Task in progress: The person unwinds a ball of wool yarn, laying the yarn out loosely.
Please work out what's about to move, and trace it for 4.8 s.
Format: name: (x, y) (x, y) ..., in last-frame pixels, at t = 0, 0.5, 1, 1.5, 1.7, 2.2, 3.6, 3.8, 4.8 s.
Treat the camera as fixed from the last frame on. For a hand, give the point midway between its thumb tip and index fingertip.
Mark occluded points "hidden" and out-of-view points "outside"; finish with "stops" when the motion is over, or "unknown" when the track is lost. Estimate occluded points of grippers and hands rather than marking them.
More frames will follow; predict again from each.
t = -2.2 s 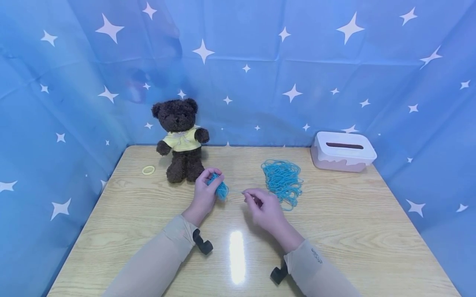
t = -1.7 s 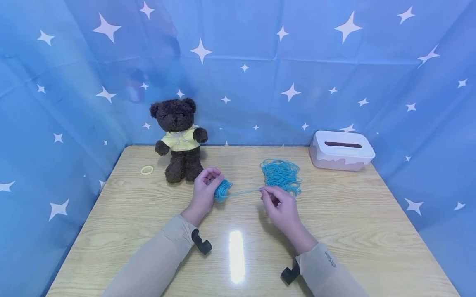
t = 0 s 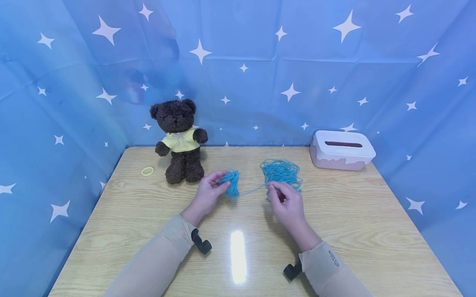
ball of turquoise yarn: (231, 183) (227, 183) (225, 184) (222, 190) (219, 188) (217, 187) stops
right hand: (274, 187) (274, 187) (274, 187) (293, 179) (305, 178) (310, 191) (284, 187) (295, 186) (265, 186)

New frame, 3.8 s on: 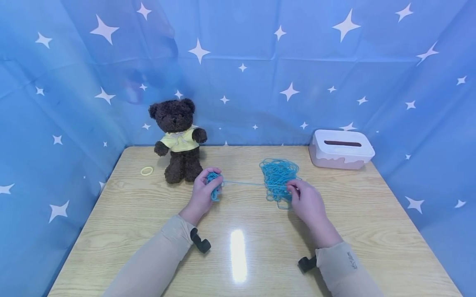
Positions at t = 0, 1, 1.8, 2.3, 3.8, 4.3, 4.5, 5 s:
right hand: (294, 186) (264, 185) (253, 189) (289, 185) (237, 188) (262, 186) (279, 185) (305, 190)

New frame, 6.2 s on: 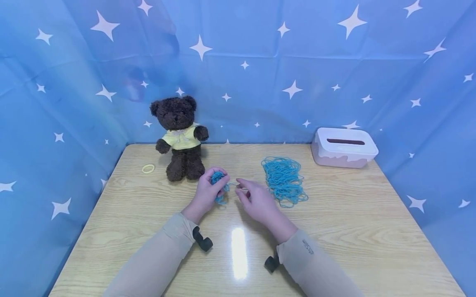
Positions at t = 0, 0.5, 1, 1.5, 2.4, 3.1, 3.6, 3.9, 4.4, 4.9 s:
right hand: (243, 187) (266, 186) (300, 189) (313, 193) (240, 188) (260, 192) (292, 189) (308, 190) (307, 188) (246, 185)

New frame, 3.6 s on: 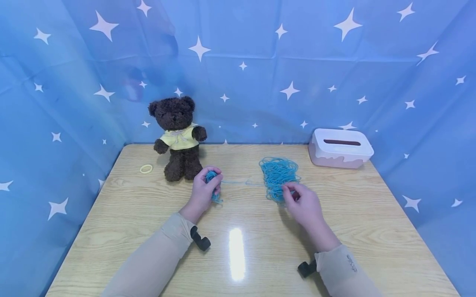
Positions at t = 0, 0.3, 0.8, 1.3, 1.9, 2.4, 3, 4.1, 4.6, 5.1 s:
loose turquoise yarn: (280, 177) (281, 180) (281, 180) (281, 180) (281, 180) (282, 176) (282, 180) (281, 174) (280, 165) (280, 167)
right hand: (289, 189) (305, 190) (304, 188) (244, 185) (232, 185) (263, 181) (307, 184) (275, 191) (272, 178) (234, 179)

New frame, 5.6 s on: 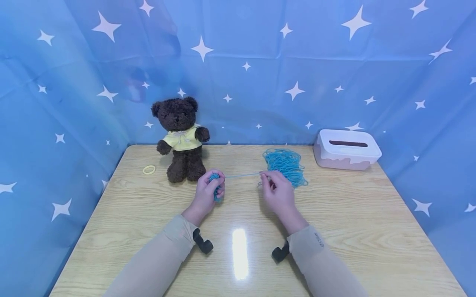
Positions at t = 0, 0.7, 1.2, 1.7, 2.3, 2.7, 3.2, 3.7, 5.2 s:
right hand: (267, 176) (313, 177) (312, 184) (294, 180) (240, 182) (242, 186) (271, 176) (309, 174) (241, 181)

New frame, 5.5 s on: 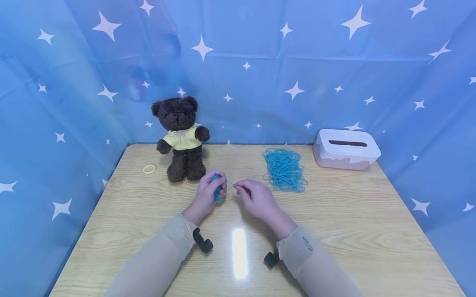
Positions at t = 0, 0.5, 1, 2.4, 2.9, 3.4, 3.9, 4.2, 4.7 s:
right hand: (242, 186) (274, 175) (312, 174) (240, 186) (273, 176) (305, 177) (316, 186) (309, 182) (244, 182)

